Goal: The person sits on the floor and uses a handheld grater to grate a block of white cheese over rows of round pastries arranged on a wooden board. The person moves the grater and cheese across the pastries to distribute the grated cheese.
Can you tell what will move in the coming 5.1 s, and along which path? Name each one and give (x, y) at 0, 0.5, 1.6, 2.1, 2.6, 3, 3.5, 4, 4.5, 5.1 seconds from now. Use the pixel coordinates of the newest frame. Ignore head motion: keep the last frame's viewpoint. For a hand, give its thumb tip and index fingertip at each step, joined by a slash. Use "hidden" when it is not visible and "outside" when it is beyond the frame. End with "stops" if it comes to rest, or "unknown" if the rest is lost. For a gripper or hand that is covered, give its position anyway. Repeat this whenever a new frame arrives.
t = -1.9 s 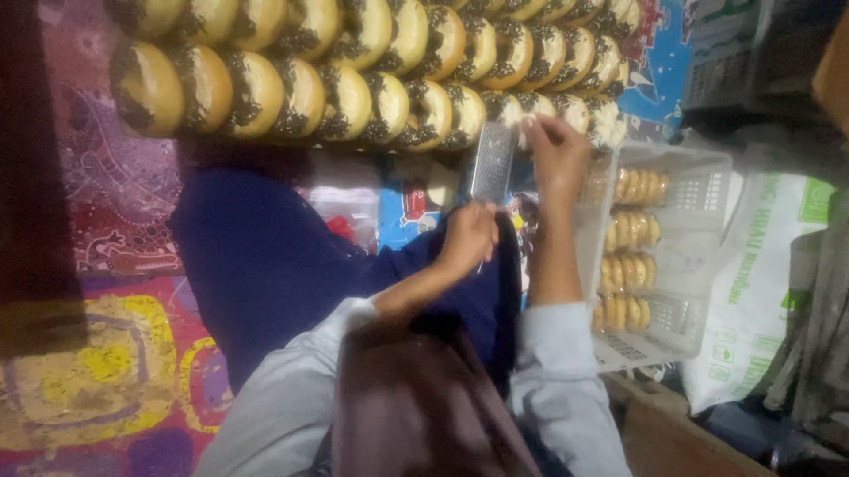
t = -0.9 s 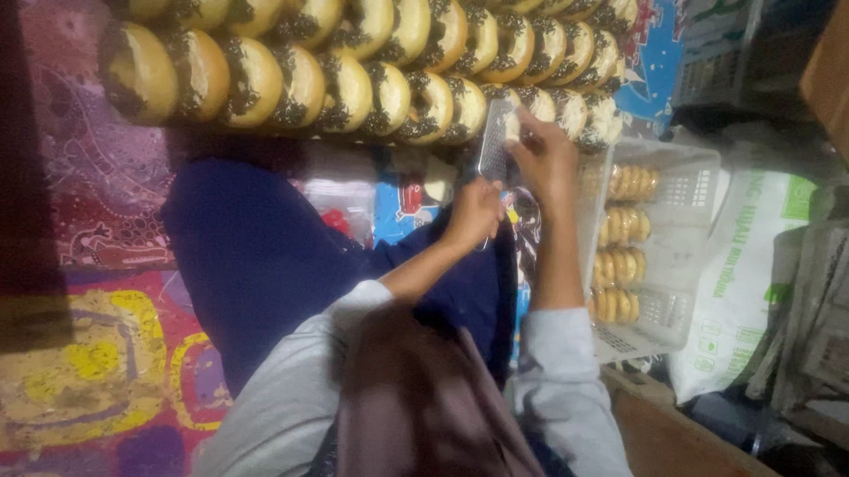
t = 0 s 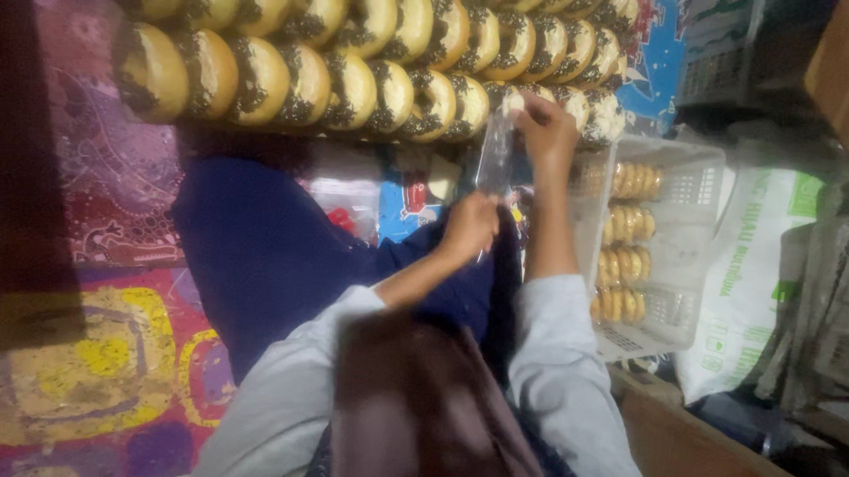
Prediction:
metal handheld grater: (495, 156) (477, 140) (473, 126) (475, 128) (478, 165) (477, 137) (477, 137) (474, 155) (476, 146) (474, 144)
small piece of white cheese: (513, 102) (510, 107) (480, 107) (480, 92) (501, 95) (489, 121) (478, 98) (502, 110) (485, 124) (488, 90)
left hand: (495, 203)/(501, 210) (478, 188)/(486, 192) (481, 166)/(489, 173) (482, 172)/(490, 178) (475, 209)/(487, 214) (482, 178)/(490, 182) (481, 176)/(492, 184) (473, 197)/(486, 202) (480, 189)/(479, 206) (479, 182)/(490, 197)
right hand: (516, 112)/(526, 94) (512, 121)/(519, 97) (483, 116)/(484, 90) (485, 104)/(489, 81) (505, 105)/(507, 86) (491, 131)/(498, 112) (486, 108)/(487, 91) (510, 119)/(508, 103) (485, 137)/(488, 127) (491, 97)/(492, 89)

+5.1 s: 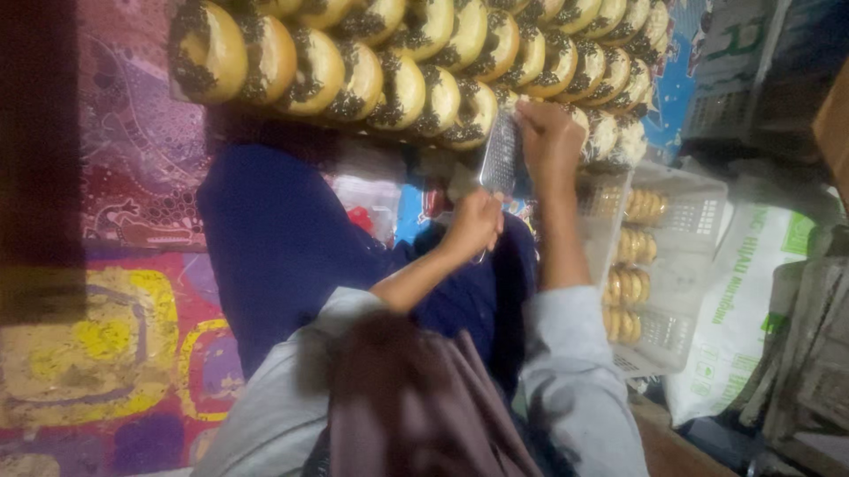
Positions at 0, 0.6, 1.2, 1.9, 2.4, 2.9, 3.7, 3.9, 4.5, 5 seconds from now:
metal handheld grater: (499, 155) (482, 137) (477, 141) (477, 135) (478, 157) (476, 170) (430, 153) (442, 124) (428, 113) (436, 116)
small piece of white cheese: (520, 103) (494, 134) (487, 97) (485, 124) (486, 100) (505, 114) hidden hidden hidden (552, 85)
left hand: (500, 193)/(510, 208) (483, 180)/(492, 187) (482, 182)/(492, 191) (483, 179)/(486, 191) (479, 201)/(480, 223) (473, 212)/(486, 219) (442, 204)/(441, 223) (455, 173)/(455, 181) (444, 166)/(451, 165) (447, 171)/(455, 169)
right hand: (522, 110)/(523, 102) (503, 147)/(504, 134) (494, 108)/(495, 96) (494, 132)/(493, 123) (498, 105)/(501, 94) (506, 126)/(514, 109) (490, 124)/(495, 103) (490, 120)/(494, 102) (503, 118)/(507, 118) (561, 85)/(553, 81)

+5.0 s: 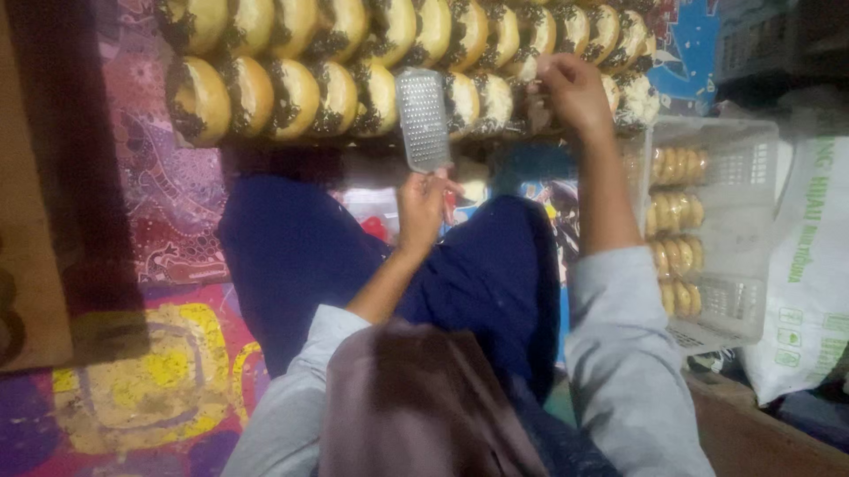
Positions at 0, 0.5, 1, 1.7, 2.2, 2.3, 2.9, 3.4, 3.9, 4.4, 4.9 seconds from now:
metal handheld grater: (423, 121) (467, 133) (467, 130) (496, 123) (496, 122) (495, 122) (494, 122) (498, 126) stops
small piece of white cheese: (536, 70) (485, 123) (480, 98) (507, 116) (505, 90) (502, 88) (503, 106) (506, 109) (500, 93) (510, 118) (503, 106)
left hand: (442, 172)/(451, 168) (474, 182)/(487, 188) (477, 172)/(479, 193) (503, 162)/(506, 185) (506, 165)/(508, 185) (506, 164)/(510, 185) (504, 166)/(506, 186) (507, 169)/(509, 188) (504, 170)/(512, 175) (504, 173)/(514, 185) (507, 175)/(514, 182)
right hand: (544, 69)/(537, 66) (494, 122)/(494, 109) (482, 100)/(483, 94) (512, 113)/(517, 109) (510, 94)/(514, 87) (508, 88)/(512, 81) (508, 115)/(511, 98) (509, 109)/(513, 98) (505, 94)/(506, 88) (515, 119)/(520, 108) (509, 106)/(511, 104)

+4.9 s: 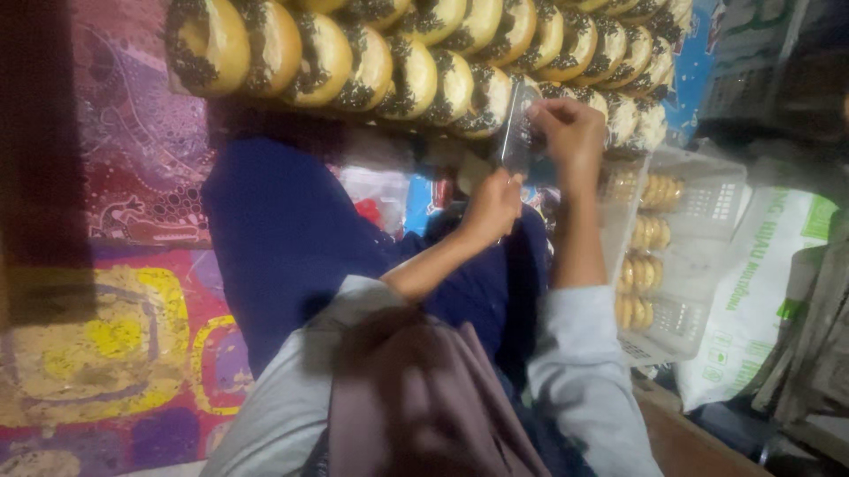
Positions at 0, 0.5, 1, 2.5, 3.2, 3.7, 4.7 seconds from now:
metal handheld grater: (519, 129) (499, 186) (495, 131) (407, 210) (418, 190) (445, 209) (449, 130)
small piece of white cheese: (528, 109) (551, 90) (509, 116) hidden hidden hidden hidden
large block of white cheese: (474, 174) (474, 174) (474, 174) (474, 174) (472, 197) (493, 274) (516, 162)
left hand: (519, 181)/(523, 188) (492, 231)/(500, 236) (498, 178)/(505, 188) (404, 243)/(414, 251) (443, 242)/(434, 238) (470, 269)/(458, 255) (446, 177)/(459, 187)
right hand: (535, 110)/(536, 108) (552, 92)/(553, 85) (512, 115)/(515, 111) (472, 177)/(481, 171) (474, 189)/(480, 175) (552, 323)/(557, 305) (516, 158)/(540, 141)

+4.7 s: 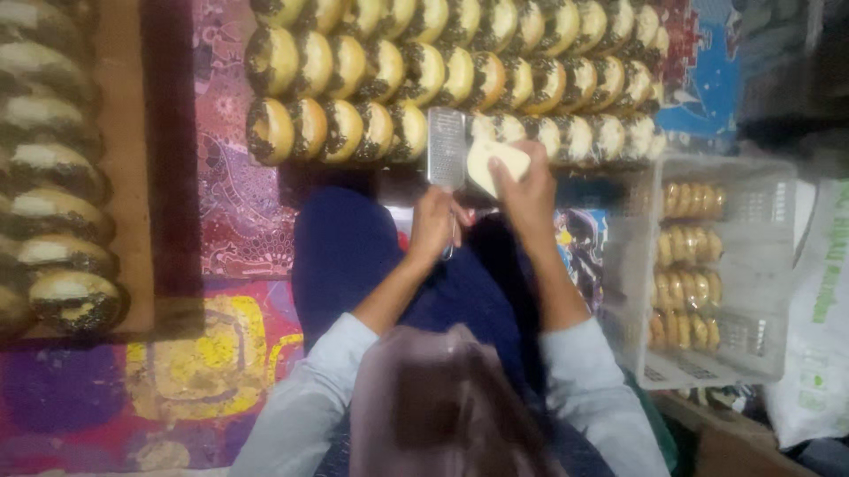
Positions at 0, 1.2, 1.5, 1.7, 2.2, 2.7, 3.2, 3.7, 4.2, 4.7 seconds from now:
metal handheld grater: (446, 150) (461, 176) (456, 179) (441, 163) (424, 133) (431, 133) (428, 156) (412, 184) (392, 141) (393, 176)
large block of white cheese: (495, 166) (467, 102) (496, 105) (505, 126) (497, 132) (438, 127) (427, 107) (435, 99) (394, 126) (392, 98)
left hand: (445, 188)/(460, 198) (468, 214)/(472, 225) (454, 217)/(460, 236) (441, 204)/(446, 226) (430, 173)/(443, 187) (442, 175)/(446, 188) (440, 194)/(447, 200) (413, 226)/(421, 233) (407, 178)/(409, 196) (400, 220)/(405, 239)
right hand: (495, 163)/(516, 148) (464, 96)/(479, 81) (498, 98)/(515, 86) (505, 121)/(519, 111) (497, 126)/(511, 112) (438, 123)/(448, 104) (429, 101)/(440, 91) (437, 95)/(445, 82) (393, 117)/(408, 101) (392, 86)/(406, 73)

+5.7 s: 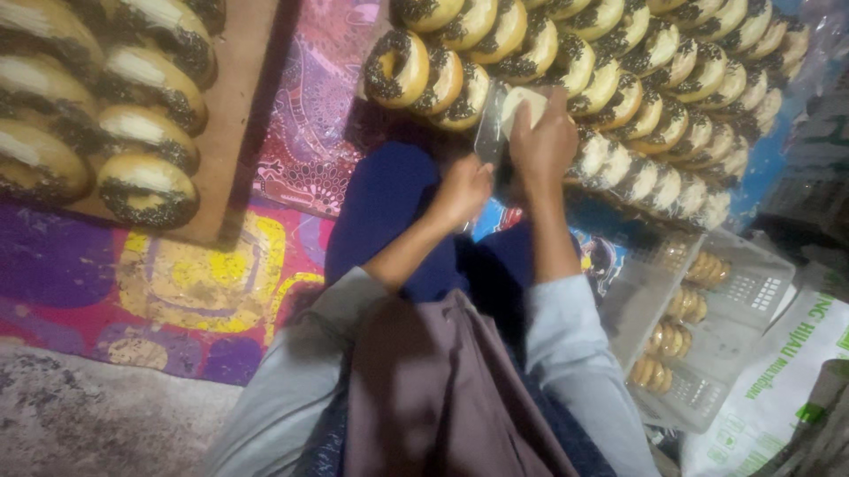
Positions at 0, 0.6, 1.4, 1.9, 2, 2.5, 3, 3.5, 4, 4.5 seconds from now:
metal handheld grater: (492, 125) (472, 145) (464, 115) (449, 171) (442, 162) (428, 98) (418, 137) (391, 116) (387, 77) (378, 101)
large block of white cheese: (523, 111) (537, 112) (489, 84) (527, 82) (522, 93) (456, 104) (451, 64) (477, 79) (413, 91) (412, 56)
left hand: (491, 169)/(483, 183) (469, 187)/(467, 204) (464, 161)/(466, 171) (441, 215)/(448, 225) (437, 206)/(437, 222) (433, 146)/(431, 162) (420, 183)/(419, 200) (391, 173)/(396, 183) (393, 128)/(392, 148) (386, 149)/(383, 171)
right hand: (525, 100)/(543, 89) (541, 103)/(552, 92) (489, 70)/(511, 63) (532, 65)/(533, 55) (528, 82)/(533, 74) (458, 92)/(474, 80) (456, 51)/(474, 39) (483, 70)/(487, 60) (413, 77)/(429, 59) (412, 40)/(437, 32)

